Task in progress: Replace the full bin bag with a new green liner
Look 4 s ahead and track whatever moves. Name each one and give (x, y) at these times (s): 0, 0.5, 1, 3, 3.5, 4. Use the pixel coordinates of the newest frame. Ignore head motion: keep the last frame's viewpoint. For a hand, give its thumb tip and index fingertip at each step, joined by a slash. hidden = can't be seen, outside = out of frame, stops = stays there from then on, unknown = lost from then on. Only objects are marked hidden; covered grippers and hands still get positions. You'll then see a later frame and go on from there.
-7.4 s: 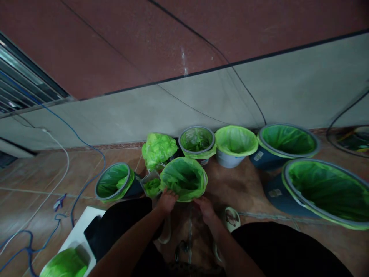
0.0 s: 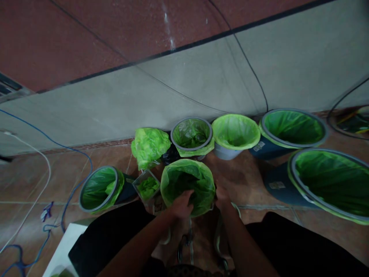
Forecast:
small bin with green liner: (188, 188) (188, 187) (189, 187) (184, 181) stops
left hand: (192, 205)/(194, 191) (203, 188)/(205, 189) (196, 187)/(194, 178) (200, 181)/(202, 178) (197, 159)/(196, 164) (189, 165)/(192, 168)
right hand: (215, 179)/(210, 183) (213, 180)/(212, 181) (220, 177)/(218, 178) unknown

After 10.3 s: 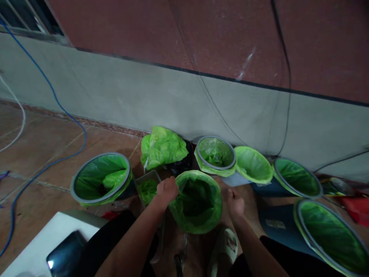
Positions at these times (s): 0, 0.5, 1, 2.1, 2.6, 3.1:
small bin with green liner: (195, 202) (197, 203) (198, 203) (201, 199) stops
left hand: (177, 187)/(173, 183) (184, 189)/(180, 185) (190, 194)/(186, 189) (190, 190)/(186, 185) (183, 188)/(179, 184) (186, 190)/(182, 185)
right hand: (230, 191)/(228, 192) (216, 191)/(217, 188) (216, 190)/(220, 188) unknown

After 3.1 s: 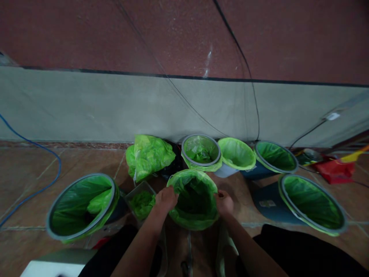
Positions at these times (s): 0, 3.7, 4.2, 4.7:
left hand: (176, 195)/(172, 191) (170, 199)/(168, 199) (175, 190)/(164, 189) (184, 231)/(187, 234)
right hand: (215, 194)/(216, 192) (186, 226)/(182, 224) (184, 228)/(180, 217) (226, 221)/(220, 222)

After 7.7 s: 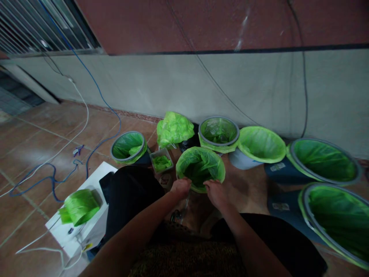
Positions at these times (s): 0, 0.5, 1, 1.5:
right hand: (208, 186)/(203, 186) (206, 191)/(203, 192) (202, 191)/(196, 186) (214, 191)/(207, 188)

